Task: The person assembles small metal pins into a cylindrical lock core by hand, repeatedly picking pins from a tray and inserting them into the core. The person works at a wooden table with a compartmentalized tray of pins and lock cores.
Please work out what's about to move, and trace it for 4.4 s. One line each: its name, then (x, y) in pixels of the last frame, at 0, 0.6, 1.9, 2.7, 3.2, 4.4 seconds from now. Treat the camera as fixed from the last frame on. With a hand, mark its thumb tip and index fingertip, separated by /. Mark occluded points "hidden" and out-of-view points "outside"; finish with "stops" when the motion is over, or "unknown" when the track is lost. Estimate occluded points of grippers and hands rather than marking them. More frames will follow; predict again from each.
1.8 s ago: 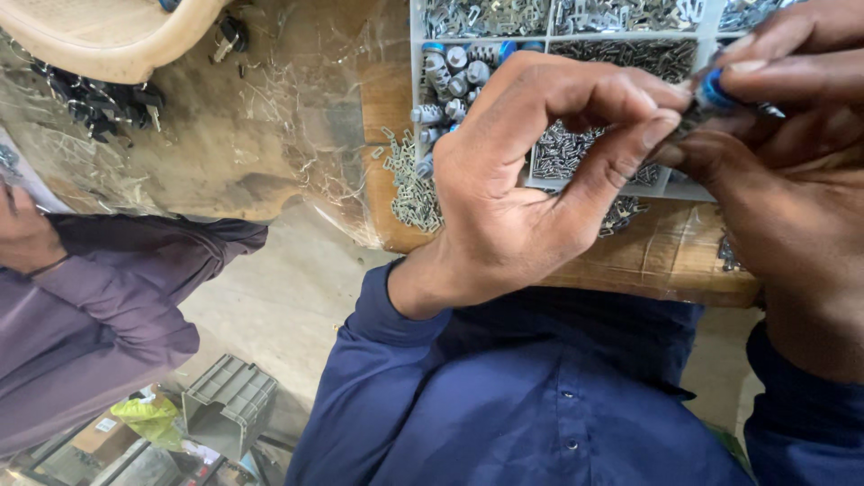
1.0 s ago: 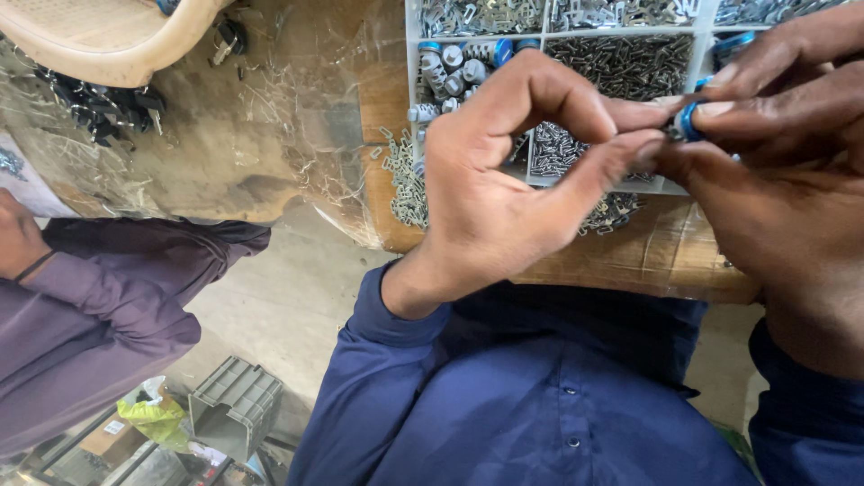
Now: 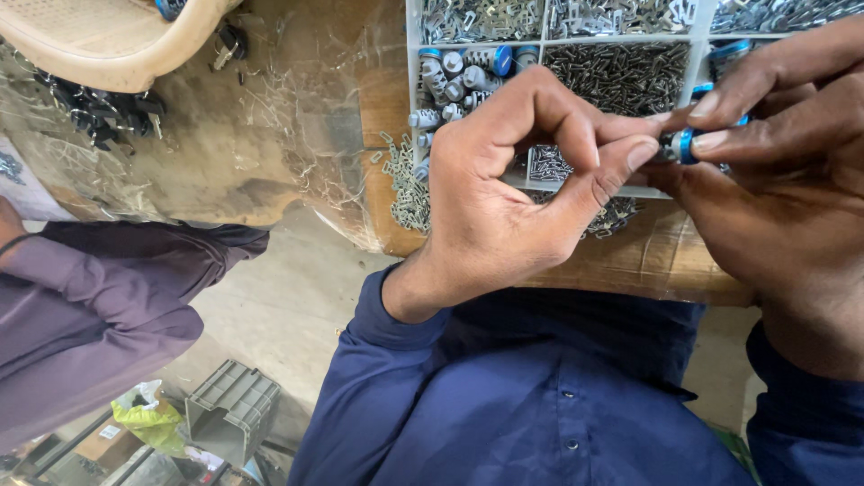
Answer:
grey lock core with blue cap: (676, 146) (704, 92) (705, 85) (697, 91) (698, 90) (758, 381)
left hand: (631, 152)/(576, 182) (620, 111)/(620, 91) (617, 108)/(619, 87) (650, 124)/(644, 102) (621, 109)/(617, 93) outside
right hand: (660, 156)/(722, 129) (679, 131)/(744, 85) (692, 122)/(749, 74) (678, 124)/(740, 89) (679, 117)/(728, 73) (736, 391)/(779, 384)

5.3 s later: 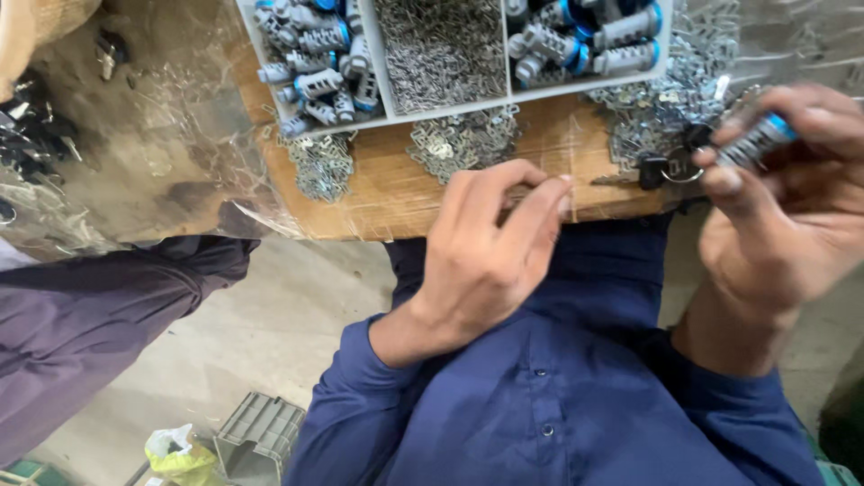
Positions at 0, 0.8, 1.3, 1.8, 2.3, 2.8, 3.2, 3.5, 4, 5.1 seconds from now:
grey lock core with blue cap: (753, 142) (586, 251) (488, 271) (413, 307) (455, 290) (449, 278) (448, 266) (448, 270) (459, 277) (606, 251)
left hand: (574, 195)/(586, 169) (482, 224)/(487, 220) (451, 270)/(439, 256) (395, 308)/(375, 282) (335, 255)/(307, 226) (363, 254)/(353, 244) (406, 278)/(395, 269) (404, 276)/(386, 267) (388, 252)/(367, 222) (557, 185)/(542, 130)
right hand: (712, 169)/(790, 134) (583, 273)/(600, 235) (493, 284)/(494, 251) (444, 321)/(429, 287) (453, 304)/(452, 270) (448, 292)/(450, 251) (450, 288)/(450, 252) (452, 289)/(451, 254) (457, 291)/(457, 261) (595, 273)/(611, 227)

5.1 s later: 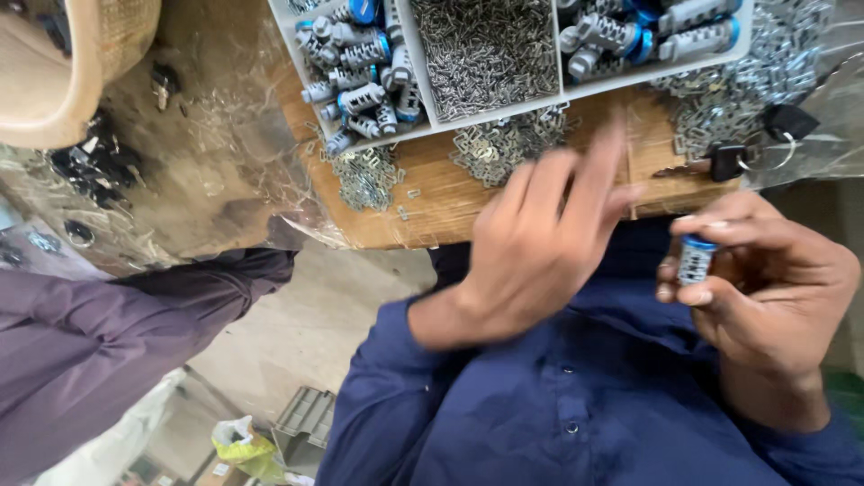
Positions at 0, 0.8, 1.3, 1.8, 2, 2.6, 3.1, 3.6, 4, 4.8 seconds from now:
grey lock core with blue cap: (695, 259) (681, 281) (573, 261) (537, 304) (534, 289) (537, 342) (608, 281) (566, 329) (821, 273) (534, 299)
black-headed keys on a ring: (759, 146) (759, 146) (759, 146) (759, 146) (759, 146) (759, 146) (759, 146) (759, 146) (732, 169) (473, 326)
small flat metal lock wafer: (413, 193) (413, 193) (413, 193) (410, 243) (408, 263) hidden hidden hidden hidden hidden
left hand: (641, 188)/(626, 130) (608, 218)/(621, 184) (537, 296)/(542, 281) (435, 259)/(410, 230) (422, 261)/(407, 260) (532, 349)/(527, 307) (505, 257)/(516, 249) (564, 333)/(556, 302) (694, 209)/(699, 184) (473, 327)/(463, 317)
right hand: (682, 283)/(702, 232) (670, 295)/(693, 249) (570, 282)/(579, 238) (537, 314)/(538, 283) (531, 305)/(536, 267) (562, 347)/(550, 311) (600, 297)/(612, 258) (593, 345)/(584, 297) (729, 290)/(732, 250) (543, 306)/(530, 288)

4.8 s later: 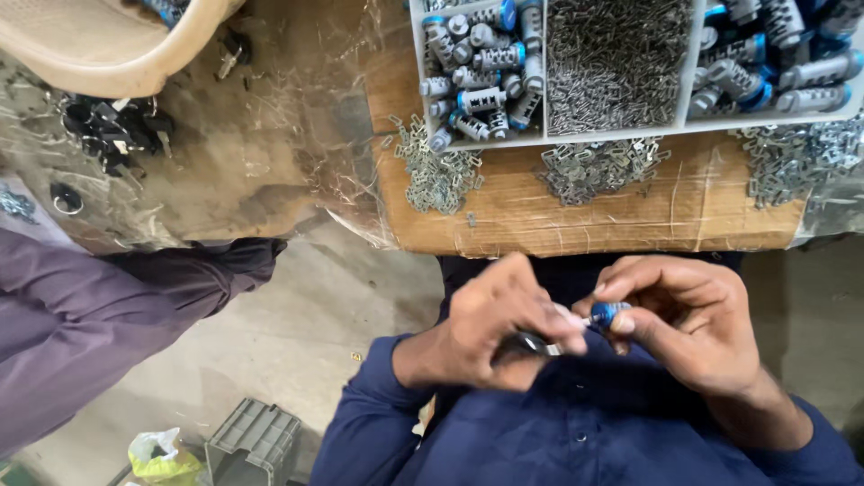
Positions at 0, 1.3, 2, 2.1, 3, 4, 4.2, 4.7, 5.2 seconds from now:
left hand: (555, 340)/(566, 326) outside outside outside outside outside outside outside outside
right hand: (617, 323)/(605, 304) (733, 12)/outside (701, 46)/outside (704, 46)/outside (703, 45)/outside (718, 34)/outside (706, 27)/outside (714, 33)/outside (721, 21)/outside

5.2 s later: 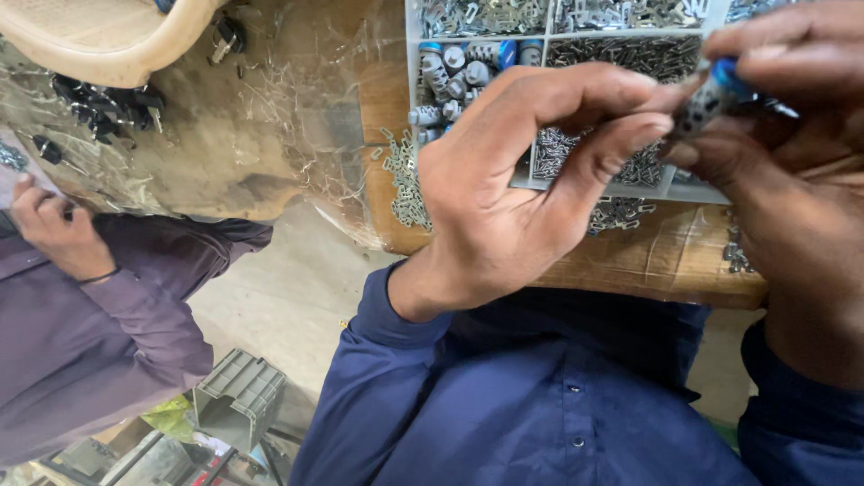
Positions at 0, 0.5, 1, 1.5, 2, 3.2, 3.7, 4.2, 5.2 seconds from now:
grey lock core with blue cap: (710, 99) (698, 110) (697, 128) (723, 84) (703, 129) (689, 117) outside (768, 415) outside
left hand: (648, 118)/(628, 95) (647, 138)/(620, 127) (645, 145)/(592, 136) (629, 119)/(629, 83) (655, 158)/(628, 151) (630, 160)/(612, 141) (692, 245)/(772, 224) unknown
right hand: (689, 134)/(754, 70) (678, 138)/(729, 95) (665, 153)/(719, 103) (695, 128)/(749, 60) (674, 148)/(731, 109) (675, 125)/(734, 88) (859, 276)/outside (745, 427)/(790, 415) (821, 336)/outside

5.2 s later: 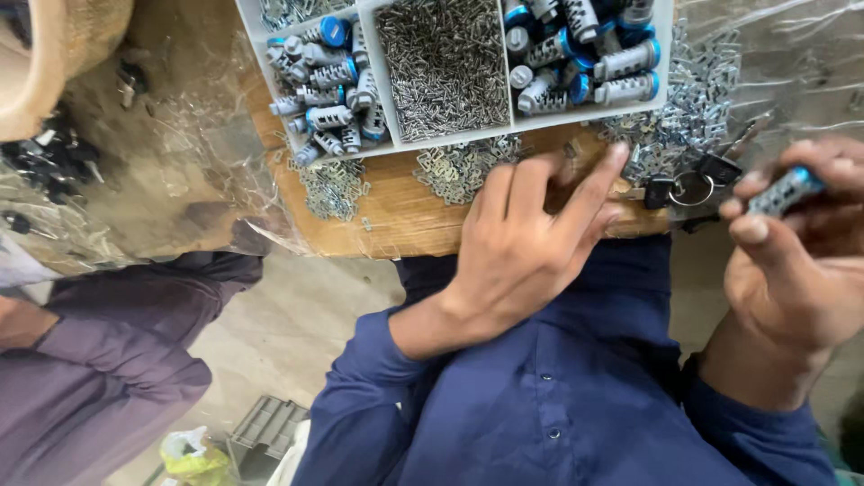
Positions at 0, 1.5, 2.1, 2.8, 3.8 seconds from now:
grey lock core with blue cap: (783, 193) (540, 288) (545, 271) (385, 348) (459, 282)
left hand: (593, 222)/(608, 169) (516, 287)/(512, 264) (504, 282)/(504, 269) (366, 348)/(352, 320) (406, 311)/(417, 298)
right hand: (735, 228)/(811, 200) (540, 307)/(549, 274) (540, 291)/(557, 250) (418, 360)/(407, 330) (462, 308)/(463, 281)

